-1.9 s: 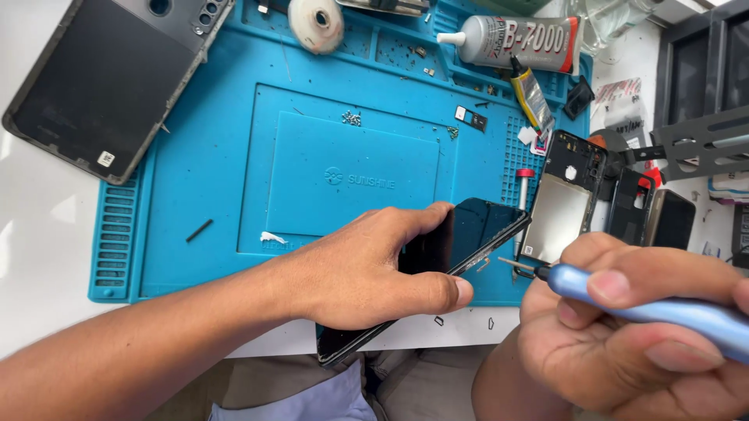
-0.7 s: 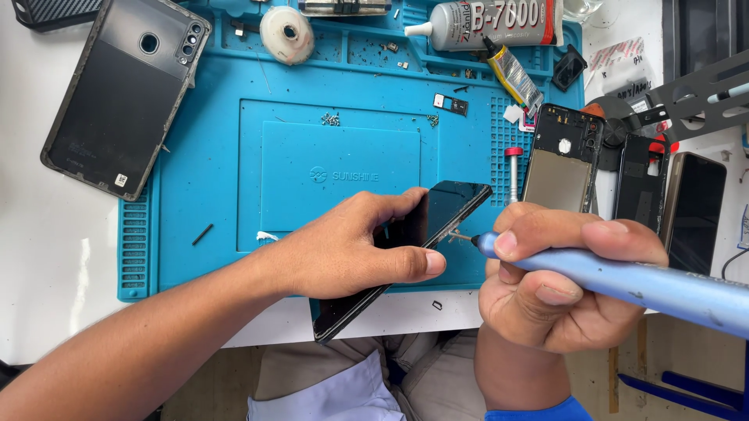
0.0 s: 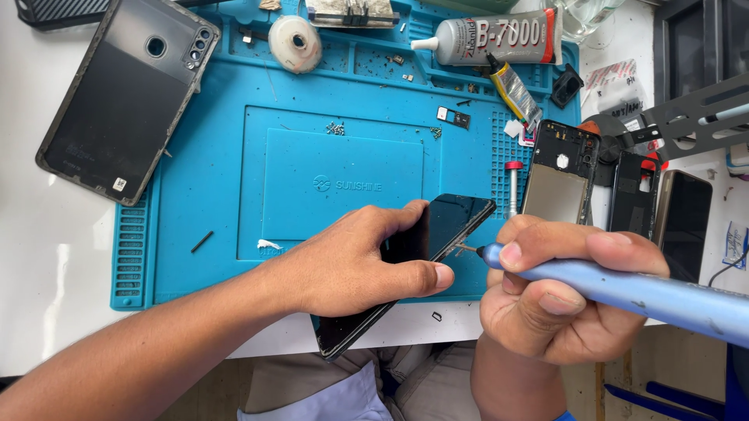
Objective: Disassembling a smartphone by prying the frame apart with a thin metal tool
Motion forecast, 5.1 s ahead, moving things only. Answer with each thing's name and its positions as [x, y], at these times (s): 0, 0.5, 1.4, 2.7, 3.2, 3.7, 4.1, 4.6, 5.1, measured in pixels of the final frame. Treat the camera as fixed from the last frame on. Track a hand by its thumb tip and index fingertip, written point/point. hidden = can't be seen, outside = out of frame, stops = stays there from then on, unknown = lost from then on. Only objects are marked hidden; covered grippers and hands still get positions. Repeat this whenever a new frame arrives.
blue pen-shaped rotary tool with thin metal tip: [630, 292] [641, 294] [638, 292] hidden outside [653, 298] [637, 308] [637, 310] [627, 310]
left hand: [447, 272]/[433, 264] [447, 270]/[439, 261] [449, 272]/[437, 263] [443, 267]/[424, 259] [436, 264]/[425, 225] [444, 274]/[412, 274] [441, 271]/[427, 265] [443, 271]/[431, 259] [446, 273]/[423, 262]

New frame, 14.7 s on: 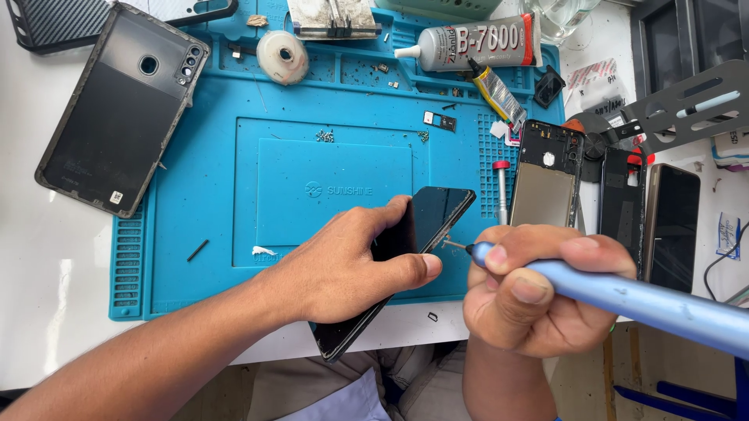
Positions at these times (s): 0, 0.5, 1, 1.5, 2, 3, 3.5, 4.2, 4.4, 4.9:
right hand: [527, 270]/[569, 247] [519, 267]/[558, 245] [518, 268]/[558, 245] [519, 268]/[559, 246] [517, 269]/[558, 247] [518, 270]/[556, 252] [516, 271]/[556, 249] stops

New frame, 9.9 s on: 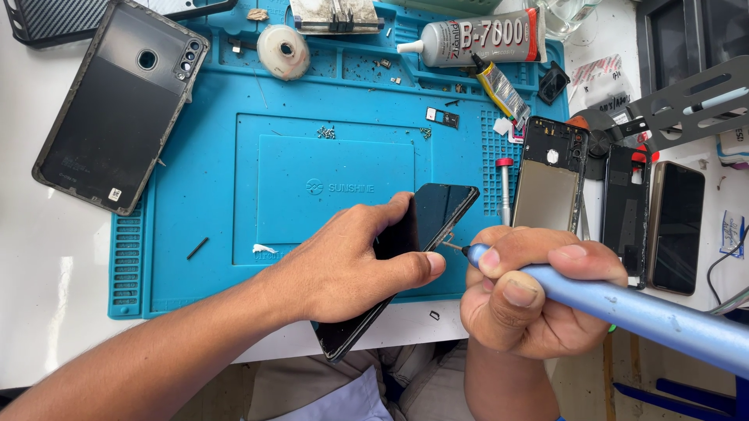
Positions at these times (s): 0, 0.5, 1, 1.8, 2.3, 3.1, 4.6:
blue pen-shaped rotary tool with thin metal tip: [616, 304] [617, 301] [679, 338] [655, 317] [655, 322] [667, 318] [584, 300]
left hand: [436, 261]/[425, 256] [435, 260]/[415, 257] [429, 261]/[420, 254] [425, 261]/[426, 208] [448, 260]/[445, 209] [436, 262]/[434, 202] [428, 248]/[411, 246]
right hand: [520, 276]/[563, 255] [520, 271]/[560, 254] [512, 272]/[542, 257] [566, 271]/[584, 259] [576, 268]/[588, 268] [587, 265]/[621, 268] [543, 270]/[572, 280]

